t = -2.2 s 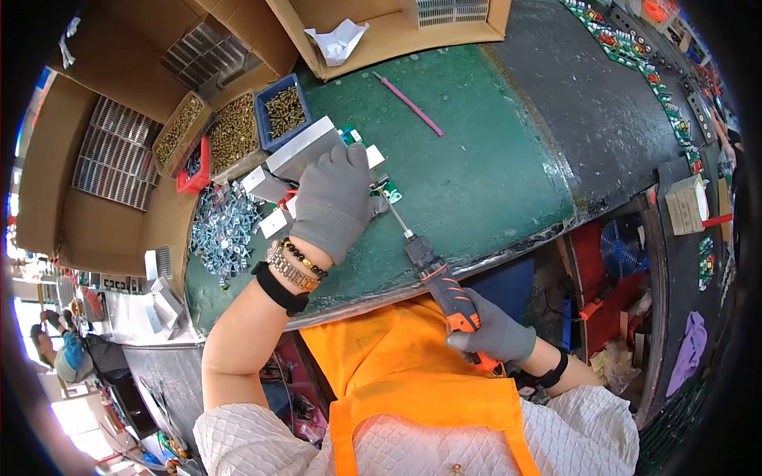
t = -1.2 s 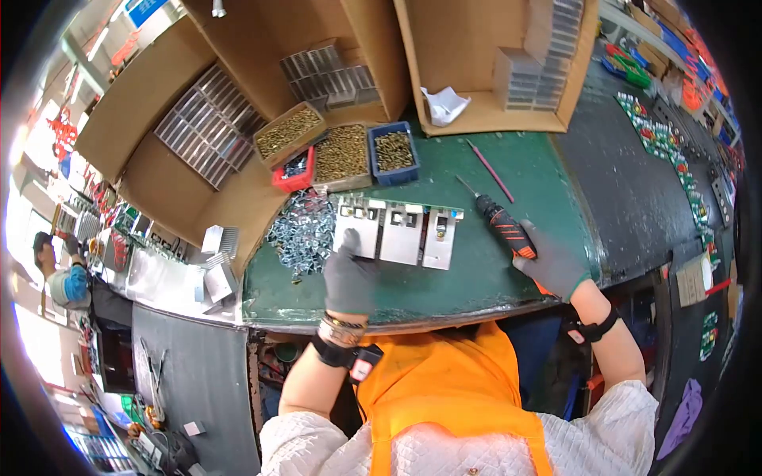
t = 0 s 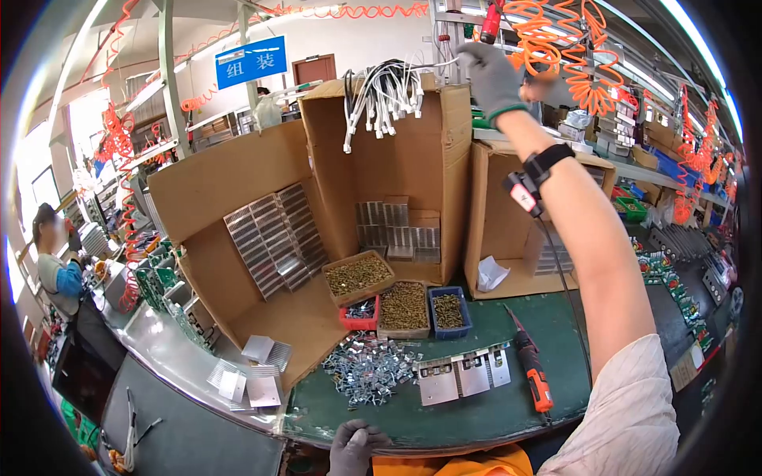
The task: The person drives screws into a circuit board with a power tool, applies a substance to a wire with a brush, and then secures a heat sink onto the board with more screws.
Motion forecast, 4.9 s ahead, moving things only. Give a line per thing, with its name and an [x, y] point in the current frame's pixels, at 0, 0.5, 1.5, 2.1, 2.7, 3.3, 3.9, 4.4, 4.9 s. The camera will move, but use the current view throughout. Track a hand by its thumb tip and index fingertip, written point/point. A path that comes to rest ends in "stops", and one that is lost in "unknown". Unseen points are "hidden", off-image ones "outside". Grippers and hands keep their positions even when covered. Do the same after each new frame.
black and white sensor wires: [431, 64] [516, 51] [605, 408] [621, 406] [620, 417] [616, 416] [611, 423] [620, 424] [626, 400]
left hand: [363, 432]/[364, 423] [399, 429]/[398, 418] [627, 386]/[628, 391] [625, 404]/[622, 408] [633, 393]/[633, 410] [633, 396]/[632, 408] [633, 401]/[630, 413] [634, 410]/[625, 436] [625, 403]/[629, 391]
right hand: [464, 55]/[460, 49] [599, 47]/[593, 41] outside/[587, 469] [667, 385]/[661, 375] [638, 392]/[635, 383] [647, 390]/[640, 387] [639, 393]/[634, 394] [639, 407]/[634, 401] [636, 387]/[631, 389]

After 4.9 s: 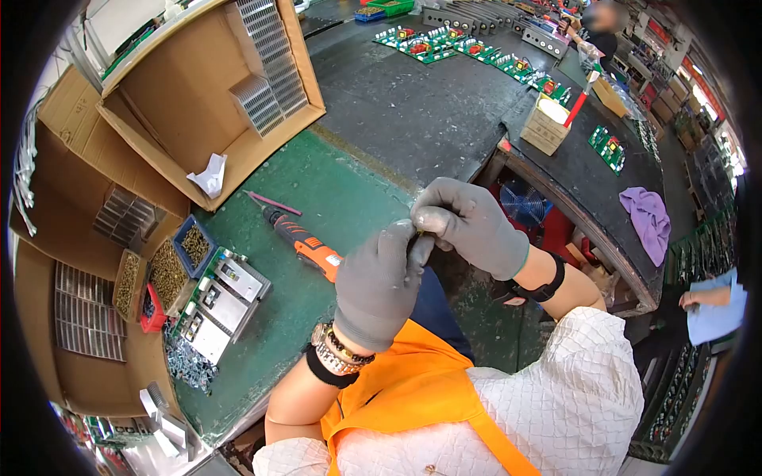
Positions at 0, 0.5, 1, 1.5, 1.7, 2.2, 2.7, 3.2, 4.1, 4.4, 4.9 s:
black and white sensor wires: [417, 244] [416, 240] [415, 295] [421, 303] [419, 280] [408, 331] [449, 312] [466, 310] [475, 270] [470, 270] [462, 274]
red-handled brush: [580, 101] [580, 101] [580, 101] [580, 101] [580, 101] [580, 101] [580, 101] [580, 101] [586, 96] [610, 96] [590, 108]
left hand: [422, 246]/[410, 228] [416, 242]/[410, 227] [408, 235]/[418, 234] [424, 247]/[427, 246] [426, 250]/[426, 248] [441, 264]/[441, 269] [475, 244]/[477, 238] [499, 237]/[491, 242] [488, 221]/[484, 225] [483, 224]/[478, 229] [473, 235]/[466, 243]
right hand: [420, 217]/[419, 220] [425, 232]/[423, 222] [423, 227]/[427, 217] [422, 238]/[430, 226] [426, 240]/[432, 229] [435, 260]/[437, 251] [467, 233]/[479, 227] [503, 224]/[517, 225] [580, 116]/[585, 107] [610, 99]/[613, 84] [571, 96]/[561, 105]

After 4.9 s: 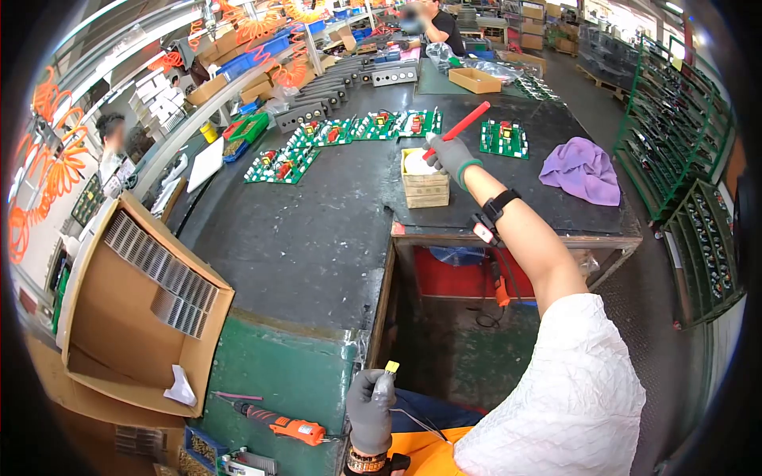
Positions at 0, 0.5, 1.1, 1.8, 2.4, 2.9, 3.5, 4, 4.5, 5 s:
orange and black power screwdriver: [285, 425] [285, 425] [285, 425] [285, 425] [285, 425] [285, 425] [285, 425] [285, 425] [278, 428] [268, 443]
black and white sensor wires: [399, 411] [403, 410] [398, 411] [402, 412] [399, 412] [293, 472] outside outside outside outside
red-handled brush: [452, 133] [467, 142] [485, 169] [448, 280] [457, 245] [456, 105] [439, 120] [415, 141] stops
left hand: [389, 376]/[390, 379] [391, 375]/[394, 378] [380, 370]/[384, 370] [391, 352]/[394, 352] [380, 355]/[385, 356] [223, 470]/outside unknown
right hand: [428, 136]/[425, 150] [445, 139]/[437, 149] [471, 156]/[453, 164] [407, 293]/[418, 308] [420, 246]/[420, 254] [455, 98]/[449, 91] [437, 112]/[436, 111] [302, 321]/[289, 322] [269, 432]/[263, 441] [261, 464]/[233, 461]

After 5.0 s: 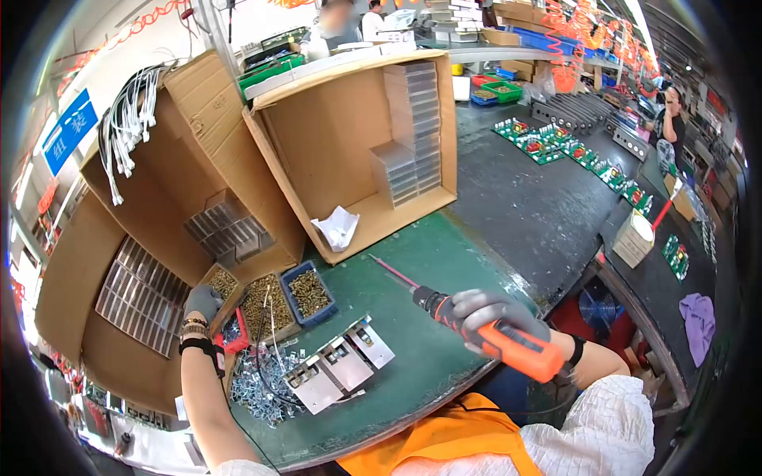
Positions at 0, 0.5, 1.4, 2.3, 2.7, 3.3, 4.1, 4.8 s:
orange and black power screwdriver: [491, 331] [561, 330] [479, 381] [435, 351] [459, 331] [451, 339] [461, 340] [403, 392]
small brass screw: hidden hidden [338, 413] [324, 432] [359, 417] [353, 422] [344, 426] [294, 413]
small silver metal clip: hidden hidden hidden hidden hidden hidden [287, 378] [322, 405]
left hand: [218, 302]/[215, 296] [217, 306]/[216, 301] [336, 415]/[338, 406] [350, 432]/[349, 421] [286, 416]/[276, 406] [284, 393]/[286, 389] [291, 382]/[289, 380] [317, 412]/[309, 395]
right hand: [474, 346]/[467, 328] [530, 366]/[540, 323] [484, 433]/[476, 325] [423, 374]/[394, 294] [443, 339]/[421, 287] [431, 357]/[413, 297] [457, 361]/[430, 287] [372, 446]/[350, 367]

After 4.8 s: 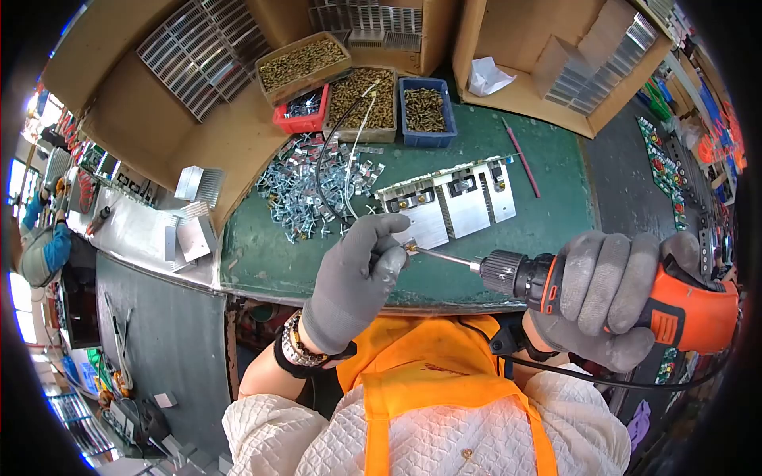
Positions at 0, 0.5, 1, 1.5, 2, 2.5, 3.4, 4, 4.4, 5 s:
green circuit board with heat sinks: [446, 205] [446, 205] [446, 205] [446, 205] [446, 205] [446, 205] [446, 205] [446, 205] [446, 205] [462, 199]
orange and black power screwdriver: [607, 295] [617, 299] [652, 249] [626, 243] [605, 258] [582, 302] [559, 309] [559, 325] [608, 146] [566, 211]
black and white sensor wires: [339, 176] [339, 176] [348, 169] [351, 194] [337, 201] [313, 230] [307, 232] [306, 233] [337, 191] [332, 197]
small brass screw: [413, 248] [407, 247] [445, 223] [434, 229] [416, 224] [417, 224] [415, 222] [414, 223] [406, 240] hidden
small silver metal clip: [410, 248] [409, 237] [466, 205] [444, 219] [402, 219] [378, 229] [347, 244] hidden hidden hidden
left hand: [397, 253]/[399, 225] [400, 250]/[404, 223] [361, 96]/[354, 95] [349, 158]/[353, 151] [382, 232]/[377, 232] [388, 229]/[382, 232] [400, 229]/[381, 230] [403, 232]/[377, 235] [370, 177]/[365, 206] [417, 250]/[404, 228]
right hand: [621, 362]/[688, 235] [618, 376]/[686, 261] [685, 281]/[697, 193] [654, 295]/[677, 166] [568, 332]/[630, 202] [520, 371]/[570, 262] [496, 374]/[542, 193] [468, 375]/[562, 122] [588, 153]/[584, 107] [559, 235]/[545, 201]

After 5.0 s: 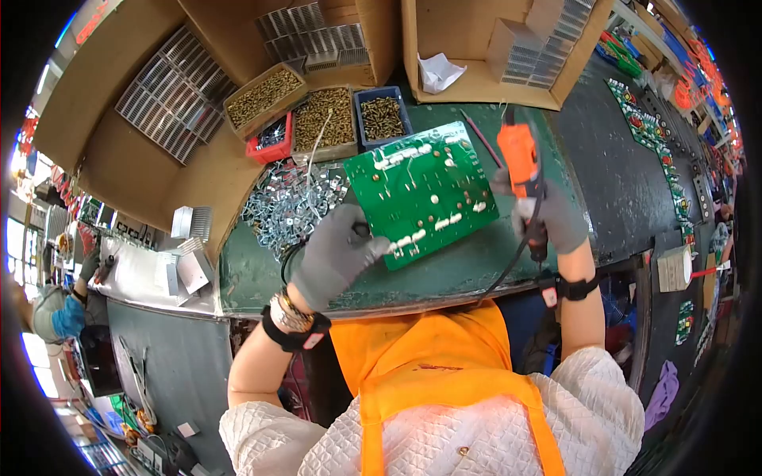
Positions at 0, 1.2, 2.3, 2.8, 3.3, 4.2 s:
green circuit board with heat sinks: [421, 194] [439, 226] stops
orange and black power screwdriver: [526, 184] [674, 268] [596, 298] [606, 228] [605, 234] [601, 235]
black and white sensor wires: [304, 214] [314, 238] stops
small brass screw: hidden hidden [381, 286] [422, 269] [429, 275] [409, 264]
left hand: [385, 249]/[371, 232] [260, 92]/[260, 91] [407, 294]/[398, 278] [265, 144]/[262, 126] [279, 133]/[281, 133] [290, 147]/[293, 141]
right hand: [521, 209]/[505, 179] [636, 298]/[650, 200] [621, 350]/[677, 238] [659, 231]/[646, 146] [649, 246]/[640, 152] [662, 248]/[647, 142]

